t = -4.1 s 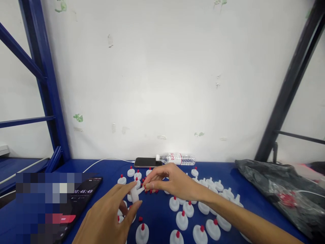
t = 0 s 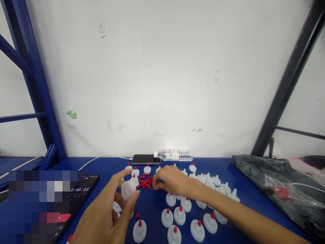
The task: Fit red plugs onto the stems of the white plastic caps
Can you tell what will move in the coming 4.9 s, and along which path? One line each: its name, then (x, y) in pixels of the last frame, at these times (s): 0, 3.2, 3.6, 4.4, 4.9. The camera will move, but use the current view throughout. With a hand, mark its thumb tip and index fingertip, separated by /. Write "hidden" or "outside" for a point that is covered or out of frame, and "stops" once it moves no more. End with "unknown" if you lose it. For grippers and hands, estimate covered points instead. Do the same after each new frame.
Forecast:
white plastic cap: (129, 188) (163, 194) stops
white plastic cap: hidden (159, 172) (148, 176) (133, 181) (136, 184)
small red plug: hidden hidden (157, 186) (155, 181) (154, 178)
left hand: (135, 187)/(129, 173) (129, 190)/(127, 183) (139, 195)/(131, 172) (136, 186)/(134, 173) (136, 190)/(133, 176)
right hand: (156, 190)/(155, 188) (163, 170)/(157, 170) (152, 171)/(151, 172) (161, 185)/(159, 185) (156, 180)/(155, 180)

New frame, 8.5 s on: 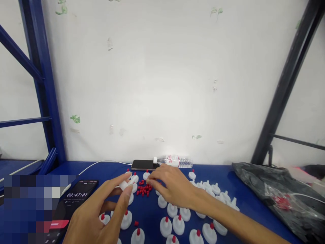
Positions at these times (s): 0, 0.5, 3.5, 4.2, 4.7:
white plastic cap: hidden (130, 186) (160, 181) hidden hidden
white plastic cap: hidden hidden (167, 176) (133, 189) (135, 192)
right hand: (150, 181)/(150, 187) (150, 198)/(149, 198) (164, 173)/(168, 174) (151, 190)/(149, 191) (149, 196)/(150, 195)

